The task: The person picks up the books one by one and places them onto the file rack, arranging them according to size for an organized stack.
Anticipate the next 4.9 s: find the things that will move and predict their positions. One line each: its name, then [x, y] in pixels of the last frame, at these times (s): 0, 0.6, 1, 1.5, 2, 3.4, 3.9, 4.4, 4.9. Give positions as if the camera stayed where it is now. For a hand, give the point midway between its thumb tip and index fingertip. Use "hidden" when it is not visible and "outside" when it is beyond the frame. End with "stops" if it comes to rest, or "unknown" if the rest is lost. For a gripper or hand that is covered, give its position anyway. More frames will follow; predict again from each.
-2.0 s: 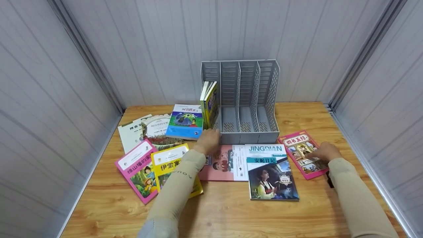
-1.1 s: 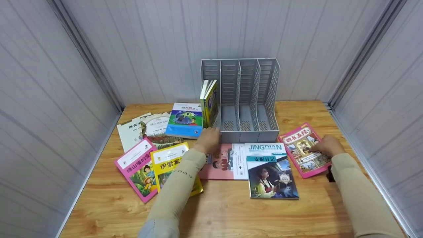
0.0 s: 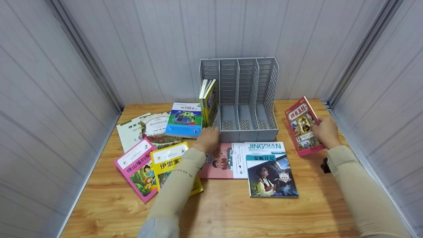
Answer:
red illustrated book: [303, 127] [300, 112] [299, 107] [291, 106] [283, 112] [251, 141] [247, 140] [236, 126] [221, 108]
left hand: [215, 135] [215, 135] [215, 135] [217, 122] [218, 118] [237, 129] [236, 132] [223, 119] [206, 101]
right hand: [310, 124] [308, 114] [306, 109] [299, 106] [291, 109] [254, 136] [251, 135] [259, 120] [264, 121]

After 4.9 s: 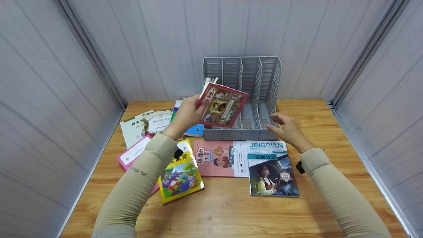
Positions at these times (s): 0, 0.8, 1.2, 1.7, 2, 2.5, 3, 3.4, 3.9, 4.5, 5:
red illustrated book: [223, 106] [209, 99] [209, 98] [214, 99] [216, 102] [216, 102] [216, 98] [217, 94] [218, 90] stops
left hand: [208, 99] [198, 96] [200, 96] [207, 103] [211, 106] [211, 104] [210, 100] [212, 92] [213, 94] [215, 99] [215, 95]
right hand: [266, 120] [255, 130] [254, 129] [255, 130] [255, 130] [254, 130] [254, 129] [254, 130] [254, 129] [254, 129] [258, 126]

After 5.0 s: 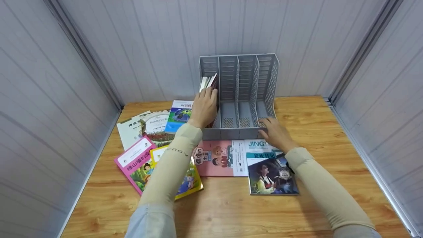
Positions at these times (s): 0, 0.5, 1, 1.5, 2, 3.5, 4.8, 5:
red illustrated book: [214, 89] [210, 100] stops
teal and white JINGDIAN book: [271, 166] [271, 166] [271, 166] [271, 166] [275, 168] [293, 167] [288, 154] [285, 149]
left hand: [212, 94] [211, 107] [215, 126] [214, 134] stops
right hand: [257, 124] [272, 129] [276, 142] [271, 157] [273, 159] [293, 152] [284, 136] [283, 132]

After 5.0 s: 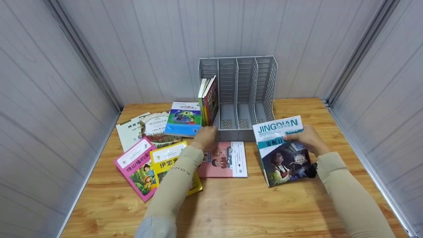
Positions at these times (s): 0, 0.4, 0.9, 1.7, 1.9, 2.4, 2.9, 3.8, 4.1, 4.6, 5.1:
teal and white JINGDIAN book: [284, 150] [279, 143] [272, 139] [262, 138] [258, 138] [257, 138] [255, 135] [235, 111] [227, 103] [218, 94] [215, 93]
left hand: [212, 135] [218, 128] [226, 117] [243, 126] [244, 128] [243, 129] [241, 127] [217, 108] [208, 101] [200, 96] [200, 97]
right hand: [282, 133] [280, 128] [271, 123] [255, 127] [252, 127] [251, 128] [251, 125] [263, 105] [265, 106] [262, 117] [255, 126]

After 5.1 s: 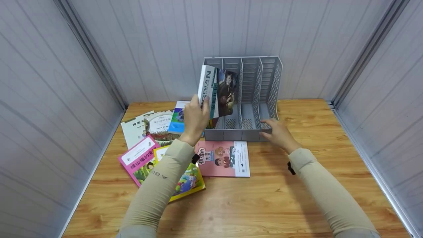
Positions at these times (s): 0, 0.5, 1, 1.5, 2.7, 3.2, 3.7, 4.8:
teal and white JINGDIAN book: [219, 92] [223, 95] [224, 101] stops
left hand: [204, 96] [211, 99] [216, 103] [217, 102] [220, 96] [220, 99] [216, 112] [215, 131]
right hand: [258, 126] [255, 129] [256, 130] [257, 131] [257, 130] [256, 126] [250, 134] [233, 161]

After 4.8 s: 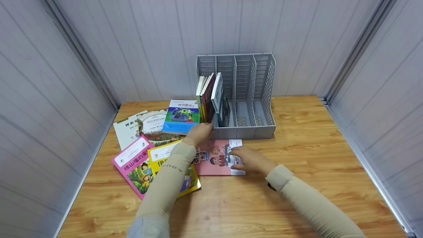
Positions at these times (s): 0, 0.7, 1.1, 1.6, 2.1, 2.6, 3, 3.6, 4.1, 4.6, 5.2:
pale pink book with cartoon faces: [218, 157] [218, 157] [221, 158] [232, 160] [244, 162] [245, 163] [245, 163] [245, 166] [245, 164] [248, 154] [248, 151]
right hand: [228, 159] [220, 165] [225, 167] [239, 169] [250, 170] [246, 152] [242, 156] [243, 155] [249, 151] [249, 144] [255, 144]

